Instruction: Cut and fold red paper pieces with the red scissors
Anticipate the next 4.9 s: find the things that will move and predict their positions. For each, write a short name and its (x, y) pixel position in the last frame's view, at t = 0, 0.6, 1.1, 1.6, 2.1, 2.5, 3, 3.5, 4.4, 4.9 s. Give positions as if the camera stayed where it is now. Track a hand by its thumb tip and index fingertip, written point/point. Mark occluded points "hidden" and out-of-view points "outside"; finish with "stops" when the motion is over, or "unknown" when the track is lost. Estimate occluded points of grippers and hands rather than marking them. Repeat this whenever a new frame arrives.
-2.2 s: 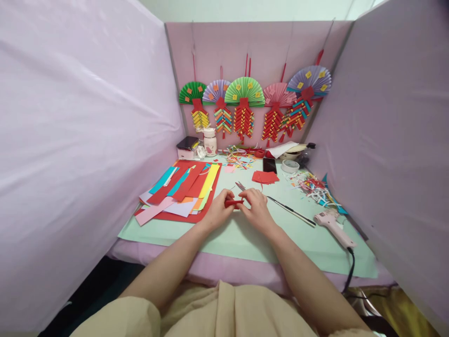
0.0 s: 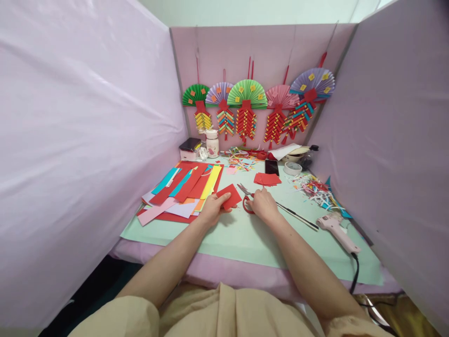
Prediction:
stack of red paper squares: (229, 197) (224, 193) (220, 191) (222, 193) (222, 194) (222, 194) (222, 194) (222, 195) (227, 199) (224, 194)
red-handled scissors: (248, 197) (245, 197) (237, 204) (236, 206) (236, 207) (236, 208) (237, 208) (237, 208) (241, 205) (248, 201)
left hand: (231, 193)/(232, 195) (226, 189)/(228, 191) (222, 188)/(224, 190) (224, 190)/(226, 193) (225, 191)/(226, 194) (225, 191)/(226, 194) (225, 191)/(226, 195) (225, 192)/(226, 195) (230, 196)/(231, 200) (227, 191)/(228, 193)
right hand: (248, 201)/(254, 197) (244, 200)/(246, 202) (236, 205)/(234, 213) (236, 206)/(234, 215) (236, 205)/(235, 217) (235, 206)/(235, 218) (234, 208)/(236, 219) (233, 210)/(241, 220) (236, 204)/(239, 216) (241, 203)/(246, 209)

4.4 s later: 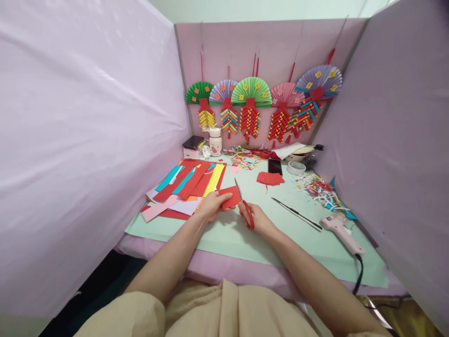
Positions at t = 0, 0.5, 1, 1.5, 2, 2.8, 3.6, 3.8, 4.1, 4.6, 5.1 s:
stack of red paper squares: (230, 198) (227, 193) (219, 188) (216, 185) (235, 201) (238, 211) (238, 214) (236, 208) (234, 204) (210, 182) (207, 182)
red-handled scissors: (244, 204) (251, 199) (254, 194) (258, 203) (250, 200) (248, 213) (248, 213) (248, 213) (246, 203) (259, 173) (258, 175)
left hand: (233, 194)/(234, 198) (230, 189)/(231, 192) (221, 183)/(222, 187) (217, 182)/(217, 185) (237, 197)/(240, 199) (244, 209)/(245, 216) (245, 211)/(245, 217) (242, 205)/(243, 211) (239, 201)/(242, 204) (210, 179)/(209, 183) (206, 177)/(204, 182)
right hand: (239, 202)/(241, 215) (244, 201)/(249, 208) (252, 203)/(259, 197) (261, 203)/(266, 202) (250, 199)/(255, 193) (247, 194)/(245, 197) (253, 192)/(248, 193) (257, 191)/(251, 186) (245, 215)/(244, 201) (261, 176)/(267, 173) (233, 183)/(235, 180)

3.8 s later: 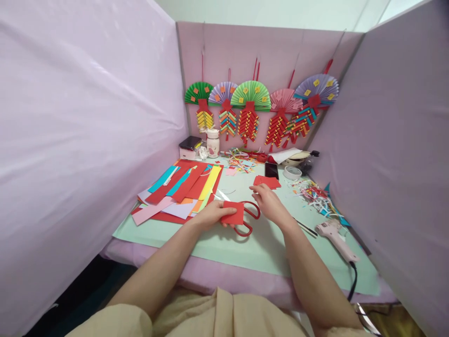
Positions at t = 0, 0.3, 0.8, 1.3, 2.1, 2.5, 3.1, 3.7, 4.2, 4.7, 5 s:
stack of red paper squares: (233, 213) (231, 208) (206, 185) (203, 185) (202, 184) (203, 185) (205, 186) stops
red-handled scissors: (246, 215) (244, 208) (256, 177) stops
bunch of thin red paper trimmings: hidden hidden (237, 204) (237, 204) (237, 215) (242, 213) (237, 216) (238, 213) (242, 211) stops
left hand: (240, 210)/(240, 216) (236, 205)/(238, 208) (207, 182)/(205, 186) (203, 180)/(200, 185) (201, 180)/(200, 184) (203, 180)/(200, 185) (205, 180)/(201, 186) (206, 181)/(202, 186) (205, 182)/(203, 185) (206, 182)/(205, 186) (208, 182)/(207, 187)
right hand: (254, 195)/(248, 190) (242, 219)/(241, 205) (258, 179)/(264, 177) (230, 187)/(232, 183) (249, 210)/(240, 211) (259, 197)/(258, 199) (238, 214)/(236, 202) (235, 237)/(235, 202) (256, 198)/(255, 195) (248, 197)/(244, 197) (252, 205)/(243, 200)

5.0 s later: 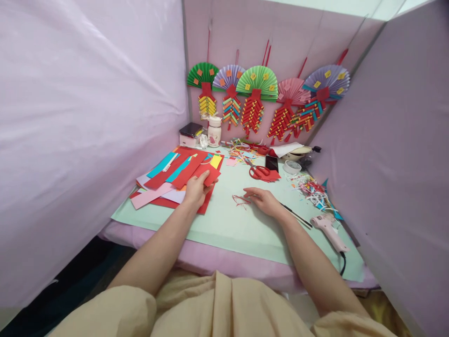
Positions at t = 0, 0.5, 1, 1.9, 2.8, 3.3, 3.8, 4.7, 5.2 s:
bunch of thin red paper trimmings: (241, 199) (239, 199) (277, 177) hidden hidden hidden hidden hidden hidden
right hand: (252, 196)/(243, 190) (242, 200)/(240, 203) (269, 180)/(268, 182) (238, 198)/(226, 195) (253, 197)/(246, 201) (257, 201)/(244, 203) (258, 202)/(248, 200) (247, 205)/(247, 206) (319, 169)/(317, 171)

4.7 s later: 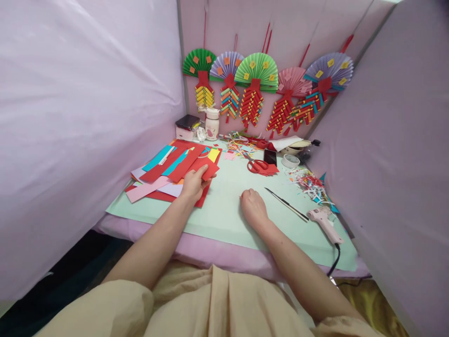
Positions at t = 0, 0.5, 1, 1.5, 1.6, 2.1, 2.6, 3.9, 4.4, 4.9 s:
stack of red paper squares: (207, 169) (207, 168) (208, 168) (208, 168) (208, 169) (208, 168) (208, 169) (235, 182) (243, 180) (239, 179)
left hand: (208, 166)/(208, 168) (210, 165)/(207, 168) (209, 166)/(208, 169) (209, 165)/(209, 168) (209, 165)/(209, 168) (209, 164)/(208, 167) (209, 164)/(208, 167) (234, 183)/(232, 185) (242, 181)/(239, 183) (240, 180)/(240, 179)
right hand: (244, 198)/(244, 200) (317, 163)/(315, 165) (315, 172)/(311, 165) (251, 200)/(242, 197) (250, 200)/(240, 198) (242, 199)/(238, 198) (249, 187)/(245, 189) (241, 177)/(243, 180) (249, 172)/(249, 174) (249, 172)/(248, 175)

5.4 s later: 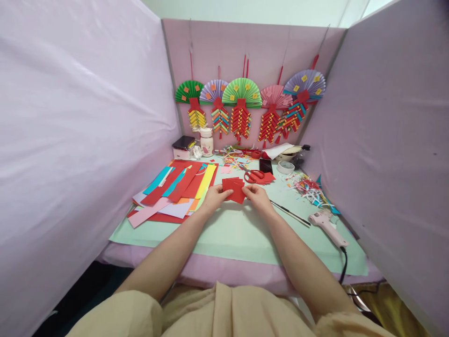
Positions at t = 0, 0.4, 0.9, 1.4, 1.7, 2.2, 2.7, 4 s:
stack of red paper squares: (234, 190) (235, 190) (235, 190) (235, 196) (234, 195) (233, 195) (229, 193) (272, 177)
left hand: (234, 192)/(233, 189) (236, 192)/(234, 190) (235, 192)/(234, 188) (232, 199)/(233, 191) (233, 201)/(235, 192) (233, 200)/(237, 196) (233, 197)/(232, 187) (230, 194)/(231, 190)
right hand: (242, 187)/(243, 191) (244, 188)/(244, 189) (244, 188)/(245, 185) (238, 199)/(241, 182) (233, 203)/(239, 183) (236, 203)/(238, 181) (239, 203)/(230, 185) (274, 173)/(276, 175)

